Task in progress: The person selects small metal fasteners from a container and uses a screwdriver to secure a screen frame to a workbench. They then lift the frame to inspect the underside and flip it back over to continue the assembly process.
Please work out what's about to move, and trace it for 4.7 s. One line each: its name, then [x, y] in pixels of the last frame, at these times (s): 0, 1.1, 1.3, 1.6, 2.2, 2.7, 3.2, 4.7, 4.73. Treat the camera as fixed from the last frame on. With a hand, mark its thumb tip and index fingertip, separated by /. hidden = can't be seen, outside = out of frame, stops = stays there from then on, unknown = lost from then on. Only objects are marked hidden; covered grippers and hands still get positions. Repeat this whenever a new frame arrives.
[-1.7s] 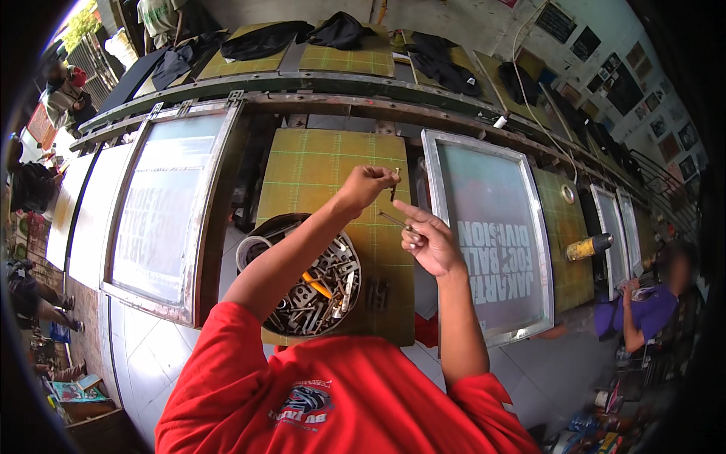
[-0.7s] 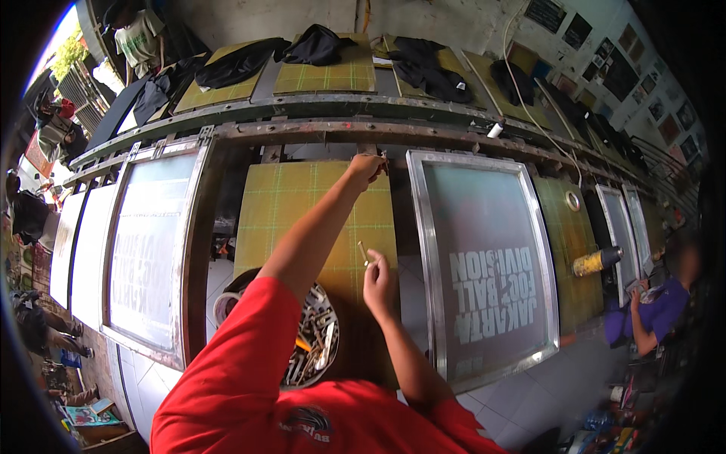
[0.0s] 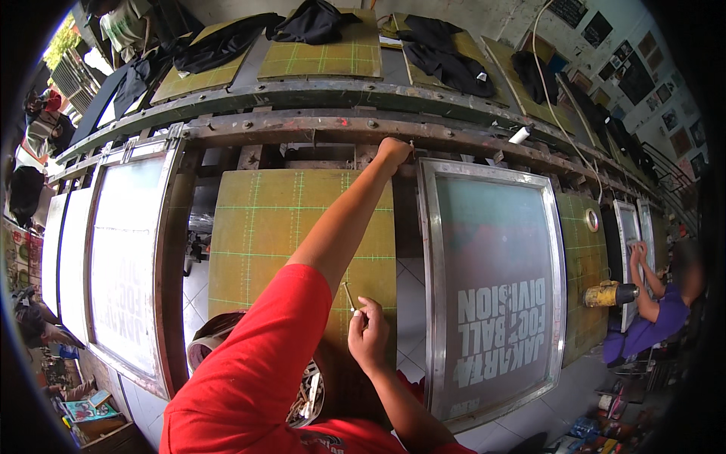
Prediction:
dark metal bolt with nut: [412, 151] [413, 149] [415, 149] [414, 149] [415, 150] [389, 207] [365, 277] [376, 284] [375, 281]
long brass-coloured bolt with nut: [349, 297] [349, 300] [350, 299] [350, 299] [350, 299] [369, 287] [363, 339] stops
left hand: [412, 147]/[409, 154] [415, 145]/[412, 153] [415, 147]/[413, 153] [416, 146]/[413, 153] [415, 146]/[413, 153] [388, 198]/[391, 209] [370, 270]/[370, 274] [376, 278]/[377, 280] [375, 276]/[376, 279]
right hand: [358, 313]/[360, 300] [359, 315]/[360, 302] [358, 315]/[360, 302] [360, 315]/[360, 304] [359, 315]/[360, 304] [383, 303]/[386, 271] [383, 357]/[374, 304] [388, 355]/[379, 311] [388, 357]/[379, 313]

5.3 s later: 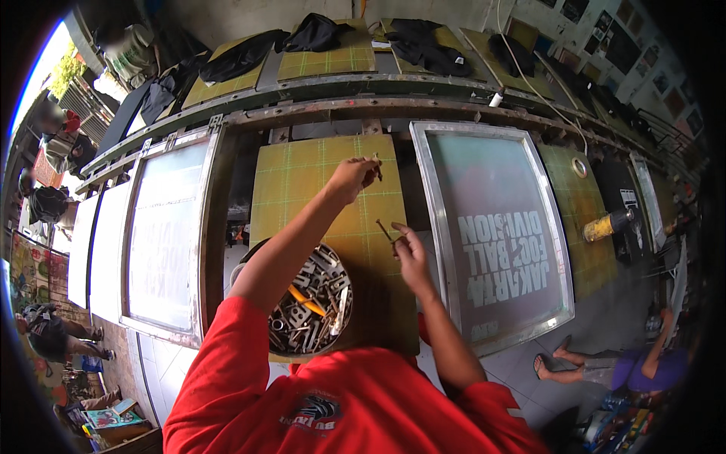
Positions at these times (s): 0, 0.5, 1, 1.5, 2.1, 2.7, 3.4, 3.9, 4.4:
dark metal bolt with nut: [377, 168] [395, 126] [401, 122] [403, 123] [384, 148] [379, 186] [381, 211] [352, 207] [352, 210]
long brass-coloured bolt with nut: [386, 233] [371, 239] [370, 240] [370, 241] [380, 213] [392, 223] [380, 249] [399, 302] [460, 368]
left hand: [374, 159]/[378, 163] [397, 121]/[396, 126] [403, 119]/[399, 127] [404, 119]/[401, 127] [386, 144]/[386, 153] [384, 178]/[384, 187] [384, 199]/[385, 204] [352, 201]/[346, 204] [340, 202]/[337, 196]
right hand: [398, 242]/[394, 225] [380, 251]/[382, 235] [378, 252]/[381, 239] [378, 254]/[381, 240] [396, 229]/[400, 193] [407, 234]/[389, 202] [400, 257]/[389, 222] [403, 302]/[402, 286] [466, 376]/[467, 361]

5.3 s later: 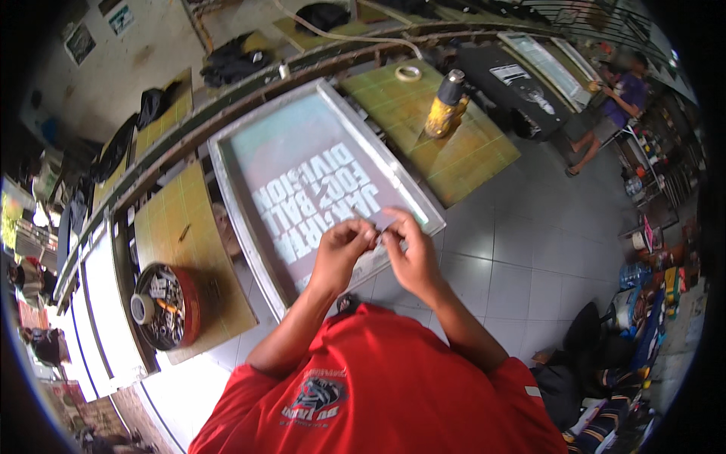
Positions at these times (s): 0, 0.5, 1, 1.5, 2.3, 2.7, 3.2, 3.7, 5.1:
long brass-coloured bolt with nut: [377, 233] [370, 189] [364, 206] [357, 106] [329, 83] [324, 84] [320, 84] [298, 89] [288, 238]
left hand: [371, 232]/[372, 233] [374, 195]/[373, 197] [370, 208]/[369, 212] [313, 239]/[301, 230] [356, 424]/[359, 427] [356, 422]/[358, 424] [339, 416]/[341, 418] [227, 299]/[214, 282] [272, 230]/[274, 230]
right hand: [387, 235]/[387, 212] [387, 200]/[387, 178] [375, 204]/[373, 195] [357, 103]/[354, 105] [328, 80]/[326, 81] [323, 81]/[321, 83] [319, 82]/[318, 85] [299, 87]/[296, 89] [299, 235]/[300, 244]

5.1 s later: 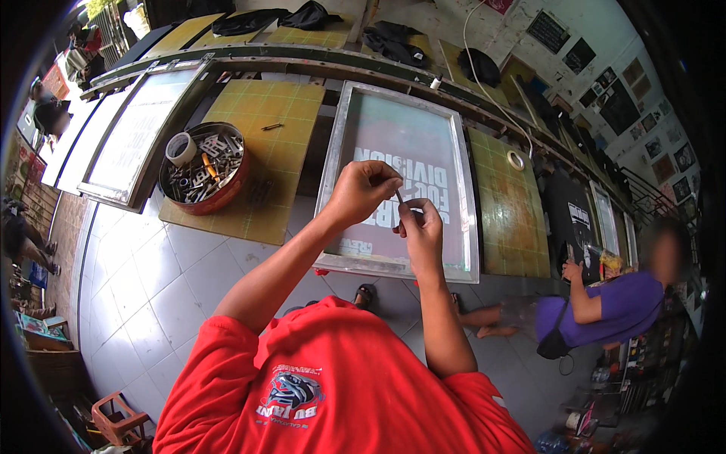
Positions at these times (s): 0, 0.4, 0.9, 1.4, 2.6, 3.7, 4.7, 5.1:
long brass-coloured bolt with nut: [399, 197] [399, 202] [404, 205] [409, 209] [450, 116] [439, 113] stops
left hand: [397, 182]/[395, 183] [395, 182]/[393, 184] [401, 186]/[400, 188] [408, 191]/[407, 192] [295, 421]/[294, 427] [271, 345]/[268, 351] [270, 349]/[269, 354] [277, 368]/[277, 374]
right hand: [409, 203]/[400, 210] [409, 202]/[399, 210] [419, 204]/[404, 206] [419, 210]/[412, 211] [452, 114]/[450, 118] [443, 113]/[442, 116] stops

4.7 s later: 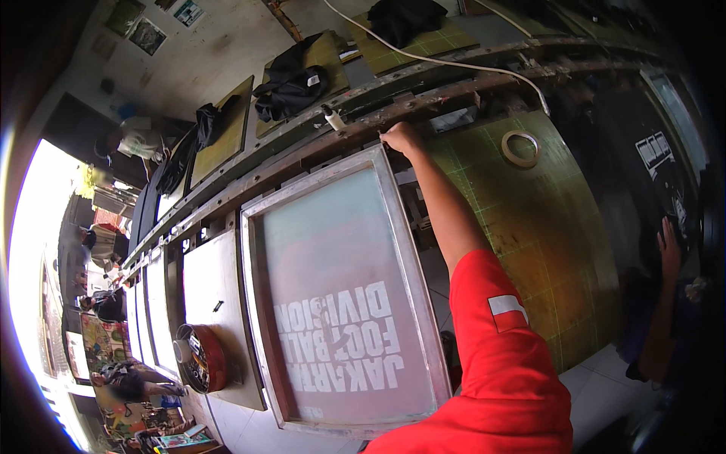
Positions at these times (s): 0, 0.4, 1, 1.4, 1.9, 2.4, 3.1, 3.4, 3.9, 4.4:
long brass-coloured bolt with nut: [381, 138] [382, 138] [481, 276] [472, 321] [470, 343] [459, 391] [497, 397] hidden hidden hidden
aluminium screen printing frame with pink-green mesh and lettering: [338, 293] [338, 293] [338, 293] [346, 307] [302, 303] [234, 309] [232, 269] [237, 247] [168, 380] [171, 385]
left hand: outside outside [290, 446]/[284, 441] [270, 348]/[276, 346] [233, 363]/[248, 370] [190, 394]/[202, 376] [218, 390]/[230, 379] [215, 400]/[226, 379] [220, 399]/[230, 376] [223, 402]/[234, 379]
right hand: [379, 138]/[384, 139] [381, 137]/[387, 140] [482, 272]/[476, 271] [474, 319]/[467, 317] [474, 340]/[461, 341] [468, 393]/[452, 381] [501, 401]/[491, 389] unknown

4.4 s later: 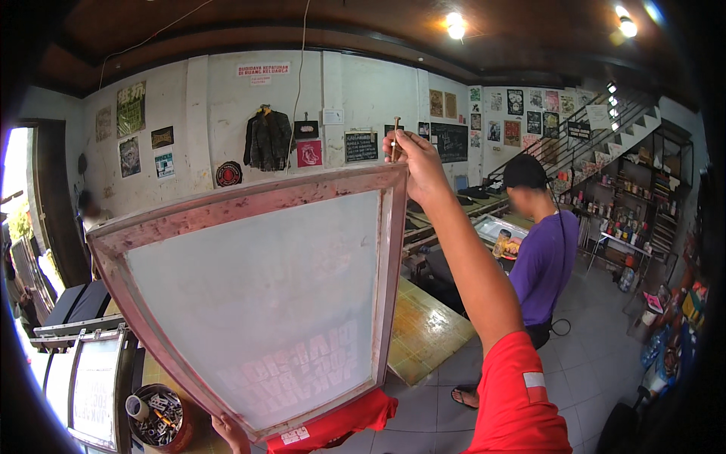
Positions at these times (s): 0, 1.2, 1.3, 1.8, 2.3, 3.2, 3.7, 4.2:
aluminium screen printing frame with pink-green mesh and lettering: [270, 301] [271, 302] [271, 301] [270, 300] [269, 300] [287, 289] [292, 288] [295, 292]
left hand: [220, 416]/[225, 408] [222, 415]/[227, 409] [223, 414]/[227, 408] [222, 412]/[226, 405] [221, 412]/[226, 406] [237, 403]/[235, 409] [239, 398]/[235, 406] [232, 405]/[231, 402]
right hand: [398, 132]/[388, 136] [389, 133]/[380, 137] [389, 132]/[379, 136] [380, 134]/[373, 136] [383, 128]/[372, 129] unknown

